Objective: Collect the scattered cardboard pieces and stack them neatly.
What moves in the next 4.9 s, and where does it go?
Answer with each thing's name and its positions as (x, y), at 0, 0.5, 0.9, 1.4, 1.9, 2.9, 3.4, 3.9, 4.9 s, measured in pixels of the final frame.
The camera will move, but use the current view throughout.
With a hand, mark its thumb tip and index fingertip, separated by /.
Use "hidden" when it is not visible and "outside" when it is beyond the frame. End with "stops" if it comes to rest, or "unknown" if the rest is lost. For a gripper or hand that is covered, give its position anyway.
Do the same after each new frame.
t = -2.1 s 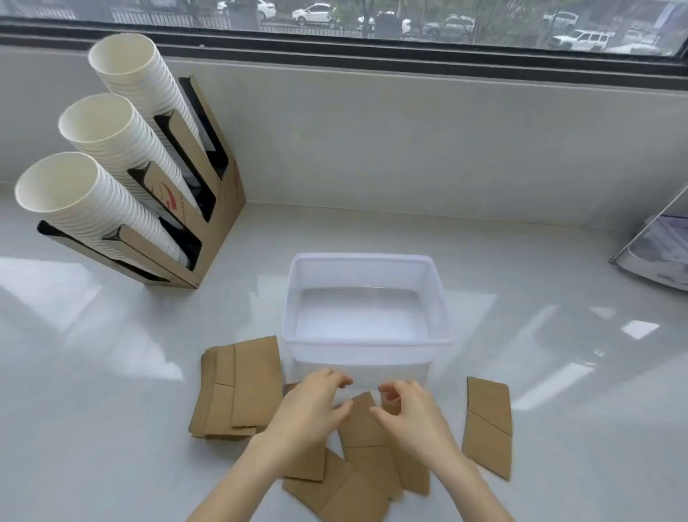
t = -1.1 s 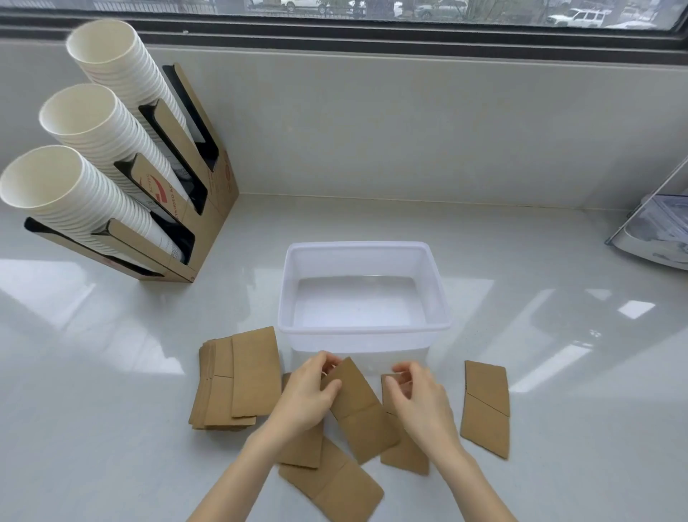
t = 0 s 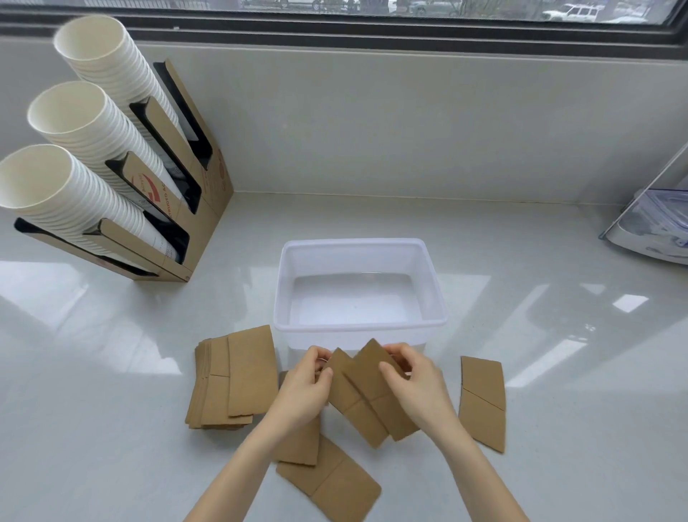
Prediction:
brown cardboard cup sleeve: (355, 401) (362, 401) (364, 398) (364, 385) (362, 387) (355, 389) (366, 382) (373, 385) (284, 343)
brown cardboard cup sleeve: (382, 389) (367, 397) hidden hidden hidden hidden hidden hidden hidden
brown cardboard cup sleeve: (483, 403) (483, 403) (483, 403) (481, 394) (467, 396) (358, 387) hidden hidden hidden
brown cardboard cup sleeve: (300, 425) (300, 425) (300, 425) (300, 425) (300, 425) (300, 425) (300, 425) (300, 425) (289, 416)
left hand: (330, 363)/(340, 360) (345, 373)/(349, 367) (339, 376)/(349, 369) (336, 366)/(344, 360) (333, 368)/(341, 359) (343, 368)/(347, 364) (340, 373)/(345, 353) (341, 387)/(350, 375) (261, 360)/(267, 339)
right hand: (381, 358)/(372, 349) (355, 372)/(355, 353) (381, 357)/(377, 351) (451, 385)/(493, 374) (452, 392)/(477, 369) (356, 408)/(340, 365) (400, 381)/(389, 360) (403, 386)/(391, 364) (268, 439)/(322, 402)

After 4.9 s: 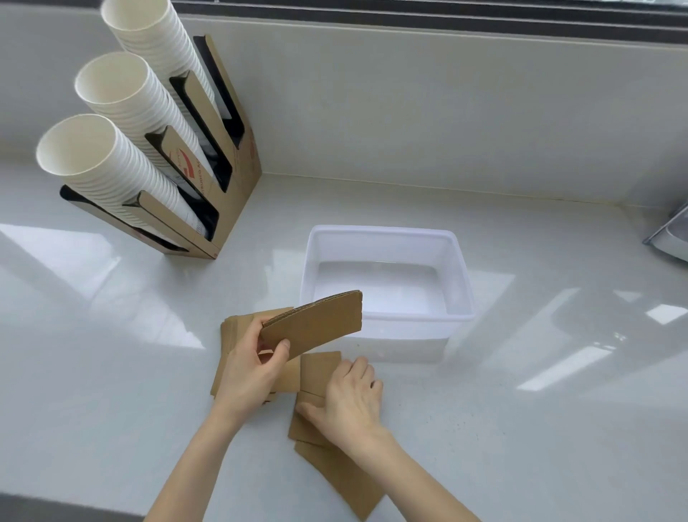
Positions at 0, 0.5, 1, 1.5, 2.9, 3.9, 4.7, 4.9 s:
brown cardboard cup sleeve: (313, 325) (314, 323) (324, 325) (354, 335) (334, 341) (369, 354) (389, 378) (390, 375)
brown cardboard cup sleeve: (315, 396) (344, 381) (393, 366) (369, 353) hidden hidden hidden hidden
brown cardboard cup sleeve: (342, 473) (342, 473) (342, 473) (342, 473) (358, 434) (375, 362) hidden hidden
left hand: (288, 339)/(296, 320) (290, 338)/(294, 320) (302, 334)/(307, 323) (337, 344)/(340, 333) (308, 339)/(309, 326) (349, 343)/(349, 327) (356, 383)/(360, 353) (355, 378)/(361, 359)
right hand: (289, 417)/(342, 386) (361, 376)/(358, 354) (408, 355)/(388, 339) (384, 336)/(373, 318) (354, 449)/(362, 394) (388, 360)/(403, 306) (423, 392)/(420, 355) (423, 387)/(416, 359)

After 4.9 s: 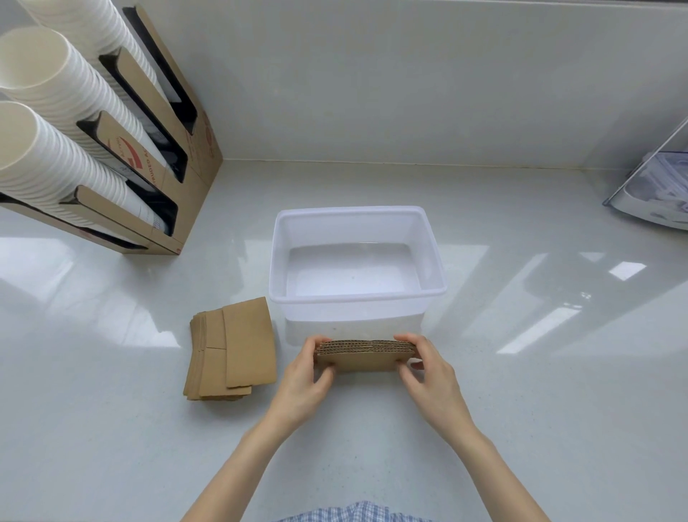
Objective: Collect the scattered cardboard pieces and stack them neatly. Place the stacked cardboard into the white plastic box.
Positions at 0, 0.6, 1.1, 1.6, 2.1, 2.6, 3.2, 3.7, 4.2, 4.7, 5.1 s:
brown cardboard cup sleeve: (365, 355) (365, 354) (338, 340) (313, 343) (252, 336) (235, 349) hidden hidden hidden hidden hidden
stack of brown cardboard sleeves: (230, 350) (230, 350) (230, 350) (230, 350) (230, 350) (230, 350) (223, 352) (232, 365) (259, 379) (325, 344) (349, 341)
left hand: (331, 362)/(335, 343) (332, 359)/(339, 350) (311, 324)/(317, 322) (286, 314)/(294, 305) (230, 319)/(222, 306) (214, 332)/(209, 315) (207, 334)/(200, 324) (220, 351)/(232, 353) (249, 376)/(262, 345) (316, 361)/(311, 301) (350, 378)/(346, 313)
right hand: (399, 363)/(389, 337) (394, 357)/(389, 335) (368, 351)/(365, 338) (320, 321)/(312, 316) (265, 318)/(264, 317) (246, 334)/(252, 328) (243, 333)/(252, 323) (249, 341)/(254, 327) (282, 369)/(275, 351) (349, 360)/(344, 309) (352, 374)/(364, 309)

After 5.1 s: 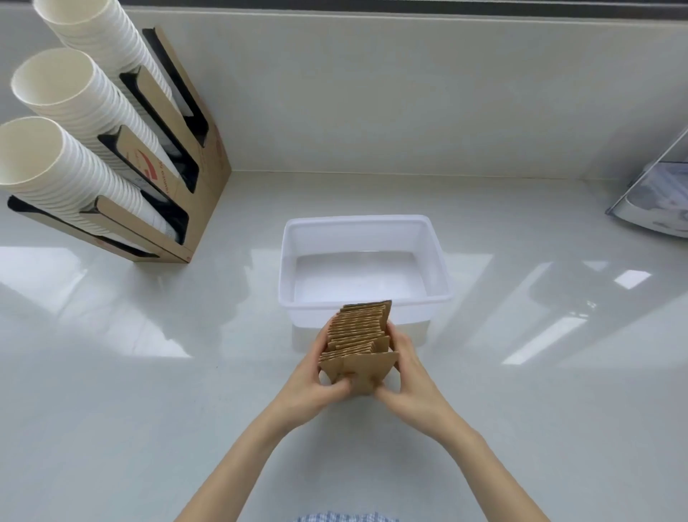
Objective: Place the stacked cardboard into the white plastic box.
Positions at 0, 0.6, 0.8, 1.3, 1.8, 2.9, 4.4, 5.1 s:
stack of brown cardboard sleeves: (358, 346) (347, 347) (347, 347) (343, 351) (356, 355) (357, 365) (353, 346) (333, 291)
left hand: (359, 383)/(354, 319) (355, 375)/(341, 309) (354, 379)/(335, 304) (338, 378)/(322, 322) (340, 393)/(328, 325) (341, 402)/(313, 324) (322, 351)/(329, 326) (297, 282)/(314, 273)
right hand: (361, 379)/(372, 315) (363, 382)/(373, 316) (354, 389)/(369, 318) (358, 394)/(375, 321) (373, 386)/(384, 311) (380, 388)/(395, 323) (382, 357)/(389, 308) (346, 268)/(345, 269)

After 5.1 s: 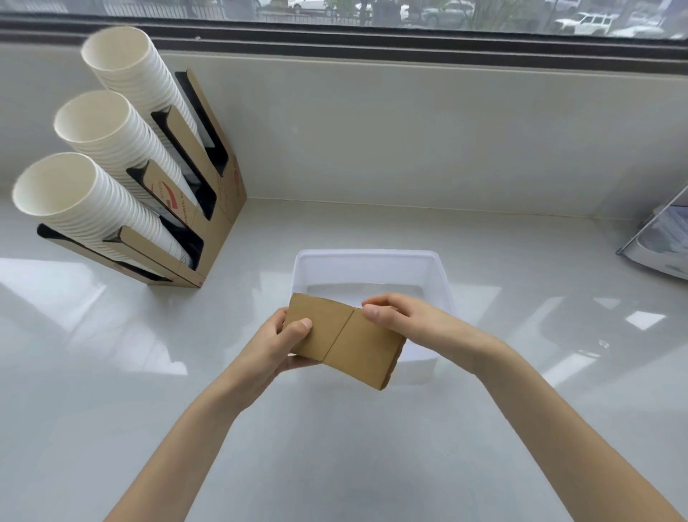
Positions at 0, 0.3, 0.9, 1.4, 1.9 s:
stack of brown cardboard sleeves: (344, 339) (337, 335) (340, 282) (318, 301) (313, 304)
left hand: (307, 323)/(324, 310) (308, 307)/(325, 305) (285, 258)/(293, 262) (288, 284)/(292, 277) (287, 282)/(291, 275)
right hand: (356, 311)/(354, 309) (342, 328)/(335, 322) (344, 279)/(337, 288) (317, 292)/(322, 306) (311, 301)/(315, 311)

